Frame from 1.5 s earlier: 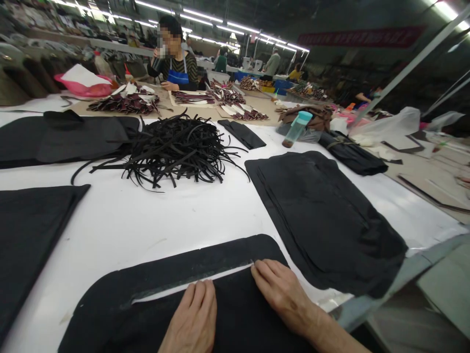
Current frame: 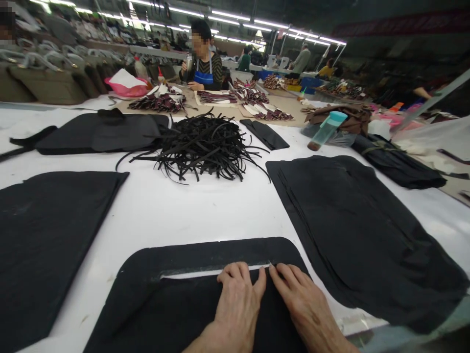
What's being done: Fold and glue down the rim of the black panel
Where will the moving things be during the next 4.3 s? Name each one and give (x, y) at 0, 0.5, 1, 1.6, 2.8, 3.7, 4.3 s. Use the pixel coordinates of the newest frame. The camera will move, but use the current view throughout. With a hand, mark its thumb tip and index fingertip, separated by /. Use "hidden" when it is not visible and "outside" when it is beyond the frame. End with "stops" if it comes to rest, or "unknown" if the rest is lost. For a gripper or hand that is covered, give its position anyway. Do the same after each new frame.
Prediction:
black fabric panel with slit: (214, 299) (218, 302) (206, 305) (207, 299) (210, 302) (216, 298) (207, 302)
left hand: (254, 286)/(265, 267) (214, 303)/(217, 280) (153, 298)/(174, 286) (154, 304)/(171, 289) (132, 304)/(161, 279) (133, 302)/(158, 279) (140, 282)/(155, 281)

